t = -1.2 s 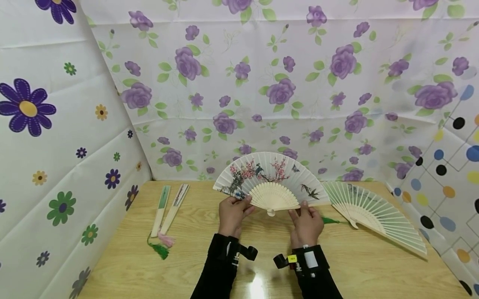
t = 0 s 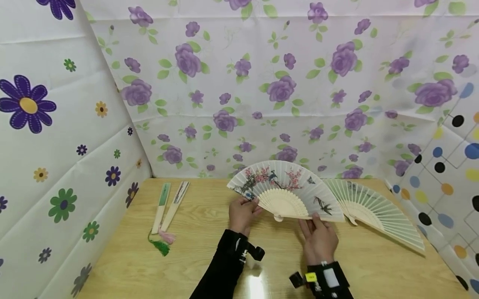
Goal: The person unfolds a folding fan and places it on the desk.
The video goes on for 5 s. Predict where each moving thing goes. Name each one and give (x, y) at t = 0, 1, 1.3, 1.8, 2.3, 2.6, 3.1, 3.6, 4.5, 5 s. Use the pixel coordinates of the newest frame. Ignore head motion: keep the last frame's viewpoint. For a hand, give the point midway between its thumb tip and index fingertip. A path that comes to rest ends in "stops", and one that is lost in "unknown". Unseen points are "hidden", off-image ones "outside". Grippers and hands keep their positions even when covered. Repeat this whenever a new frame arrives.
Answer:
white folding fan with swallows and blossoms: (285, 190) (314, 226) (316, 225) (315, 226) (316, 230) stops
white red-blossom folding fan with pink tassel: (174, 206) (174, 206) (174, 206) (174, 206) (174, 206) (174, 206) (176, 205) (197, 211) (247, 211) (247, 211)
left hand: (256, 198) (278, 213) (281, 212) (282, 217) (261, 205) (195, 193) (182, 216) (192, 214) (248, 206) (249, 210)
right hand: (311, 211) (340, 256) (338, 254) (345, 260) (321, 248) (260, 225) (227, 220) (230, 219) (246, 202) (247, 203)

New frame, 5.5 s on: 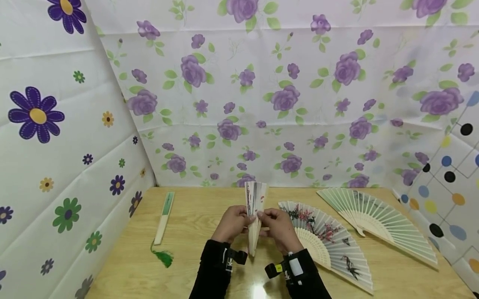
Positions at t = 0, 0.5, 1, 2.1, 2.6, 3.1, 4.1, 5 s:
white red-blossom folding fan with pink tassel: (254, 217) (256, 210) (257, 207) (258, 202) (258, 200) (259, 197) (261, 193) (266, 188)
left hand: (253, 214) (250, 209) (246, 206) (243, 203) (241, 202) stops
right hand: (255, 212) (259, 209) (262, 207) (267, 208) (270, 206) (272, 207) (276, 205) (284, 204)

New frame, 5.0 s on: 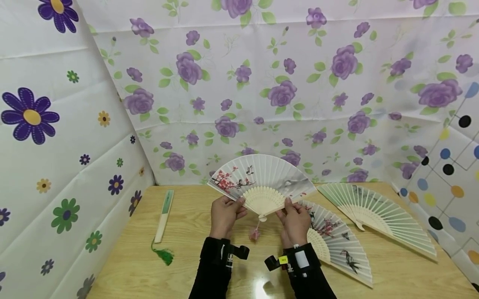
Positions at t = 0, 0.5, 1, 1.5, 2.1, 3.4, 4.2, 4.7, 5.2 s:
white red-blossom folding fan with pink tassel: (263, 185) (264, 184) (266, 183) (266, 182) (268, 179) (251, 200) (247, 256) (250, 259) (241, 260)
left hand: (241, 197) (243, 197) (244, 197) (244, 197) (245, 197) (220, 214) (211, 254) (215, 258) (199, 230)
right hand: (283, 200) (285, 200) (287, 201) (289, 200) (291, 199) (279, 224) unknown

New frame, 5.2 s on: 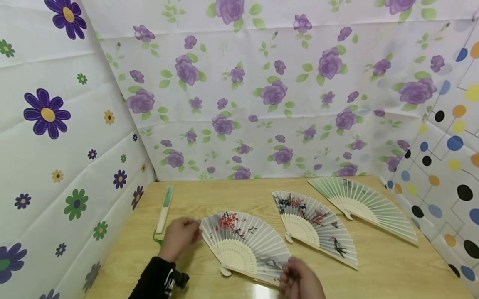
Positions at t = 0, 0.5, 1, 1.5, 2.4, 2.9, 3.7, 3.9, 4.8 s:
green folding fan with green tassel: (165, 209) (166, 204) (166, 206) (169, 213) (229, 199) (238, 203) (242, 202) (242, 201) (243, 195)
left hand: (198, 221) (166, 202) (165, 213) (167, 219) (228, 198) (239, 202) (241, 203) (241, 202) (237, 198)
right hand: (281, 248) (239, 202) (214, 203) (209, 206) (229, 189) (237, 196) (242, 197) (244, 196) (248, 194)

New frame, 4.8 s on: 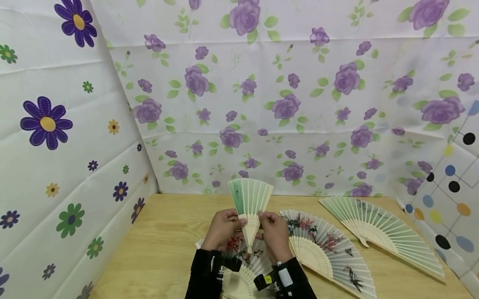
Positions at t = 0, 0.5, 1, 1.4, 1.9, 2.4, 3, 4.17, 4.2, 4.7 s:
green folding fan with green tassel: (250, 213) (251, 210) (252, 209) (252, 208) (254, 205) (254, 204) (255, 203) (257, 198) stops
left hand: (243, 215) (243, 213) (242, 215) (237, 217) (239, 215) (240, 212) (238, 210) (236, 208) stops
right hand: (256, 211) (259, 210) (261, 210) (265, 209) (269, 209) (270, 208) (272, 209) (278, 209) stops

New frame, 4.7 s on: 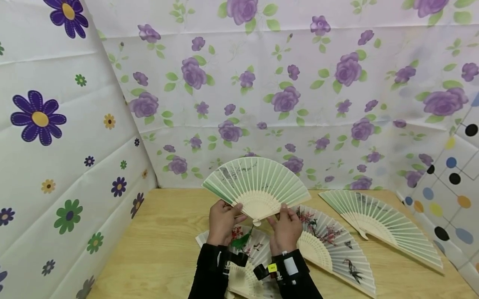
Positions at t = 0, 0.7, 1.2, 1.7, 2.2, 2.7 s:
green folding fan with green tassel: (257, 189) (256, 187) (257, 186) (256, 185) (255, 181) (251, 180)

